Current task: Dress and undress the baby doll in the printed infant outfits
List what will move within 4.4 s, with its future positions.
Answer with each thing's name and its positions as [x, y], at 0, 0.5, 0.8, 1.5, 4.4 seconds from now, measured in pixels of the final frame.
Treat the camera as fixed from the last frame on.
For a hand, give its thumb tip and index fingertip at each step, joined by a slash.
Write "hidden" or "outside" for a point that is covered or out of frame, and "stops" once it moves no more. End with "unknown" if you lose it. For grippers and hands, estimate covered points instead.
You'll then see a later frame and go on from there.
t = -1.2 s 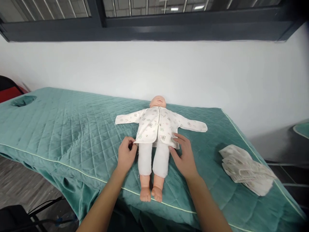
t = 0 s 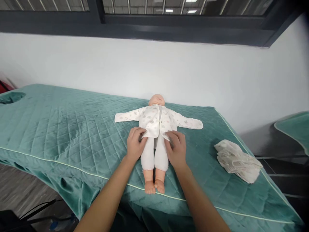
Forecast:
white printed infant jacket: [158, 121] [156, 122] [157, 122] [157, 120] [164, 115]
baby doll with white cloth body: [156, 139] [156, 139] [156, 139] [156, 133] [161, 124]
left hand: [144, 134]/[144, 132] [126, 127]/[128, 135] unknown
right hand: [169, 138]/[167, 135] [192, 139]/[190, 143] [192, 143]/[193, 146] [170, 126]/[171, 128] [197, 120]/[206, 117]

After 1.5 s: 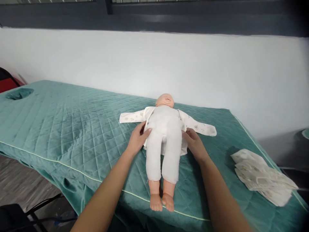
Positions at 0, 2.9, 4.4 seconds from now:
white printed infant jacket: [165, 124] [173, 117] [172, 118]
baby doll with white cloth body: [164, 138] [170, 128] [170, 128]
left hand: [150, 128]/[149, 121] [134, 114]/[131, 108] [152, 132]/[151, 131]
right hand: [181, 131]/[181, 133] [211, 125]/[222, 121] [187, 141]/[186, 135]

